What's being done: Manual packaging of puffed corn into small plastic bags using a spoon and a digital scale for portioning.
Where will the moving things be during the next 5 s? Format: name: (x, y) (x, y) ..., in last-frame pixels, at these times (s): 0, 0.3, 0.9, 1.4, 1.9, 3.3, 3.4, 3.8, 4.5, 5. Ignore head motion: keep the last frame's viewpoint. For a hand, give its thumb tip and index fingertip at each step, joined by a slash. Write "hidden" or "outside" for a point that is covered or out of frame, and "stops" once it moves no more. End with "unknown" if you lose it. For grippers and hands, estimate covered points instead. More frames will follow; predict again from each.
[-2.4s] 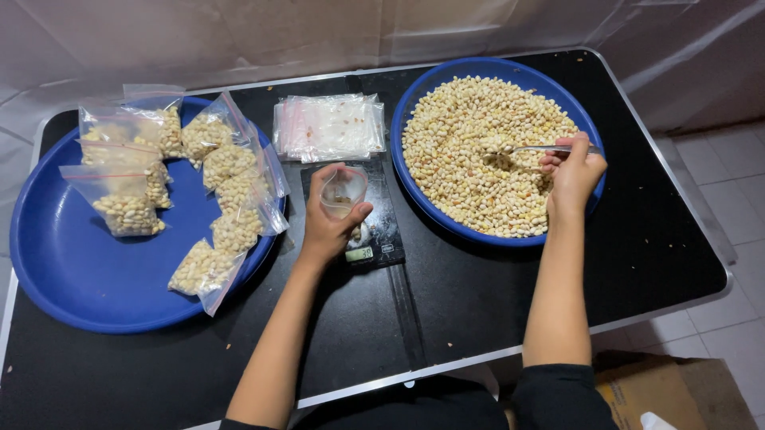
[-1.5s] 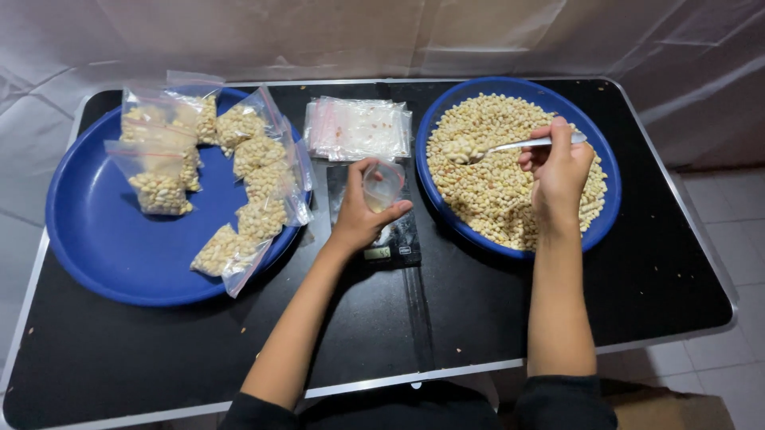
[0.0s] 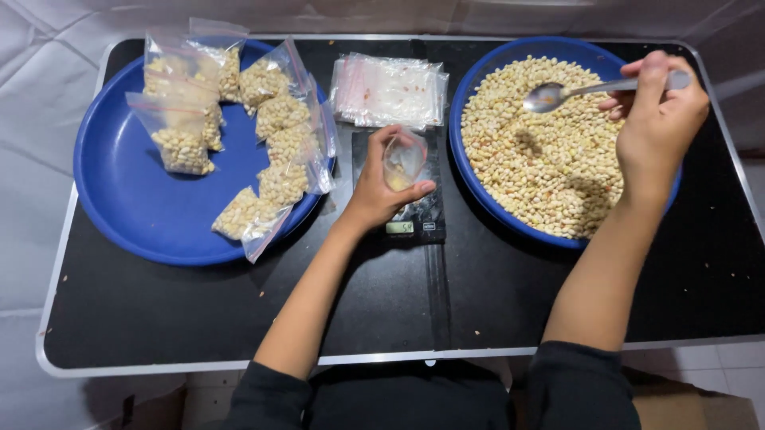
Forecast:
metal spoon: (601, 87) (647, 99) (598, 118) (596, 127) (615, 119) (600, 107) (601, 108) (602, 108) (604, 102) (598, 100)
right hand: (657, 51)/(628, 72) (685, 88)/(666, 89) (632, 103)/(609, 109) (624, 106)/(603, 119) (664, 93)/(634, 110) (653, 81)/(618, 99) (655, 81)/(621, 98) (656, 82)/(621, 100) (656, 74)/(622, 94) (653, 68)/(621, 89)

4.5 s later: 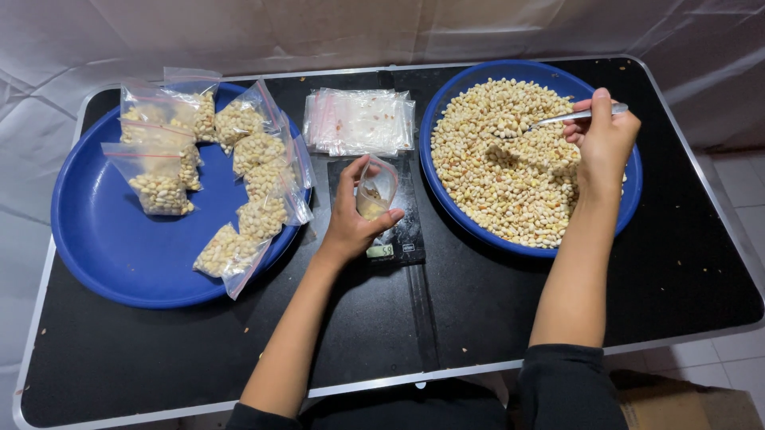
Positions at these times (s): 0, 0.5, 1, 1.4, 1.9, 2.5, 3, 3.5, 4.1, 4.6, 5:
metal spoon: (558, 118) (553, 117) (529, 116) (443, 144) (406, 175) (619, 127) (555, 135) (544, 138) (551, 135) (526, 125) (434, 149)
right hand: (601, 91)/(573, 110) (596, 86)/(571, 106) (572, 77)/(544, 100) (477, 98)/(457, 125) (405, 170)/(410, 172) (659, 93)/(642, 111) (593, 107)/(572, 123) (572, 112)/(552, 128) (593, 104)/(569, 120) (566, 85)/(543, 107) (469, 104)/(451, 131)

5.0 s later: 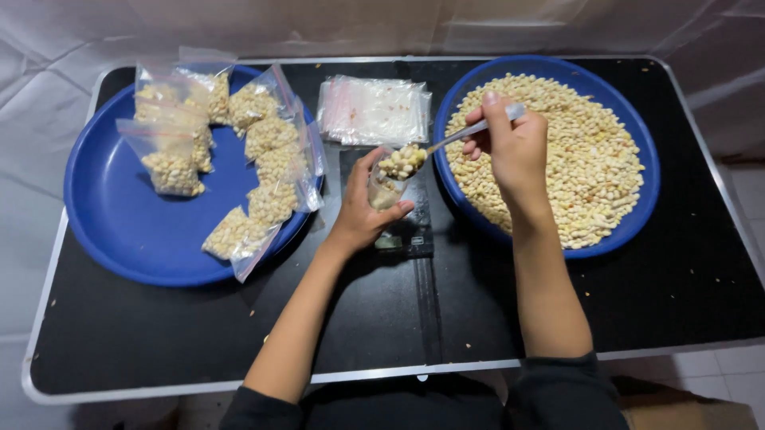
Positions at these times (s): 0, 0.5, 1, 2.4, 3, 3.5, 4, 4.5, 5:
metal spoon: (451, 139) (427, 162) (583, 108) (583, 129) (606, 120) (507, 123) (430, 155) (516, 119) (614, 124)
right hand: (490, 93)/(469, 121) (437, 157)/(436, 159) (627, 92)/(609, 100) (631, 102)/(600, 119) (663, 92)/(628, 114) (554, 77)/(525, 102) (451, 125)/(439, 147) (569, 80)/(539, 99) (667, 79)/(634, 108)

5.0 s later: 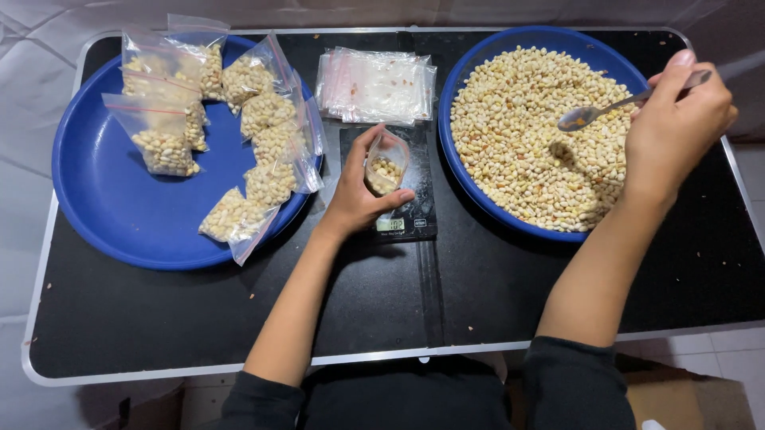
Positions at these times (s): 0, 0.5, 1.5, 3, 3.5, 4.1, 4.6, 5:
metal spoon: (629, 102) (579, 117) (584, 120) stops
left hand: (411, 193)/(383, 125) (353, 147)/(369, 122) (368, 147)/(374, 123) (368, 147)/(359, 145) (366, 142)/(358, 141) (382, 153)/(374, 128) (403, 154)/(393, 146) (399, 152)/(390, 152)
right hand: (690, 51)/(651, 84) (595, 86)/(622, 80) (412, 170)/(403, 169) (404, 148)/(409, 146) (404, 149)/(403, 142) (409, 152)/(412, 147) stops

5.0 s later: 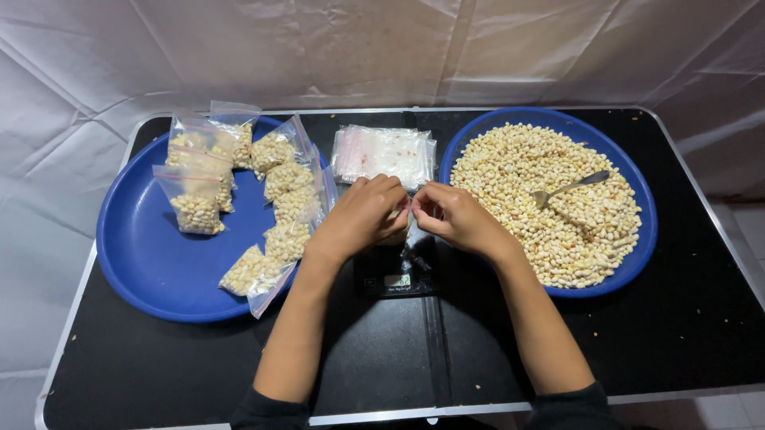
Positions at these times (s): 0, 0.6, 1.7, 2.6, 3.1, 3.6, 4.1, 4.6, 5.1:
small zip bag with puffed corn: (394, 229) (388, 224) (423, 216) (200, 213) (186, 226) (187, 233) stops
left hand: (407, 214)/(398, 214) (389, 214)/(377, 209) (405, 229)/(397, 177) (167, 194)/(173, 195) (159, 210)/(155, 203) (178, 188)/(174, 182) (352, 152)/(335, 142) (345, 137)/(347, 144) (400, 144)/(396, 141)
right hand: (411, 216)/(416, 212) (417, 213)/(423, 211) (440, 201)/(441, 200) (525, 158)/(517, 160) (595, 150)/(581, 146) (643, 141)/(649, 135) (647, 144)/(650, 138) (632, 145)/(637, 139) (510, 159)/(506, 152)

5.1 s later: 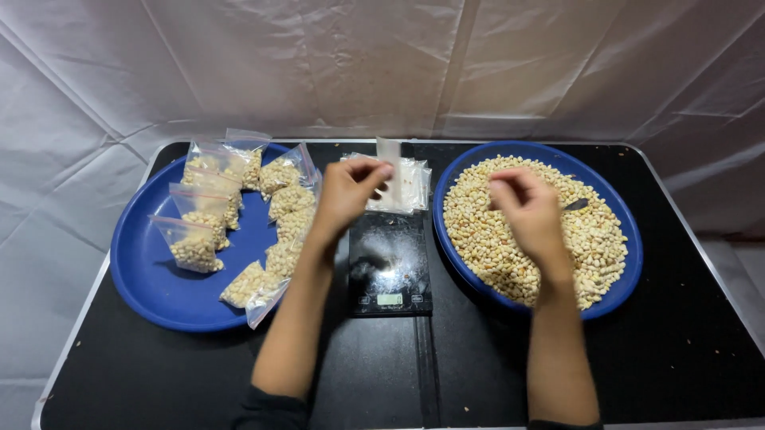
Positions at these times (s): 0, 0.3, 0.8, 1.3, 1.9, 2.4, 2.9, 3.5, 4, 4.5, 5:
empty clear zip bag: (388, 167) (425, 194) (424, 188) (422, 176) (426, 185) (427, 178) (426, 179) (431, 184) (424, 184) (437, 197) (413, 189)
left hand: (392, 169)/(389, 166) (430, 197)/(427, 194) (431, 200)/(423, 203) (432, 193)/(415, 172) (396, 168)/(393, 186) (395, 169)/(390, 171) (401, 174)/(394, 178) (393, 170)/(389, 171) (387, 166)/(386, 177) (452, 243)/(448, 164) (447, 223)/(411, 161)
right hand: (492, 185)/(489, 178) (434, 196)/(435, 186) (451, 187)/(450, 190) (451, 188)/(440, 181) (471, 182)/(465, 180) (470, 178)/(469, 171) (470, 175)/(473, 179) (470, 180)/(479, 184) (465, 188)/(468, 193) (450, 193)/(452, 185) (569, 167)/(577, 159)

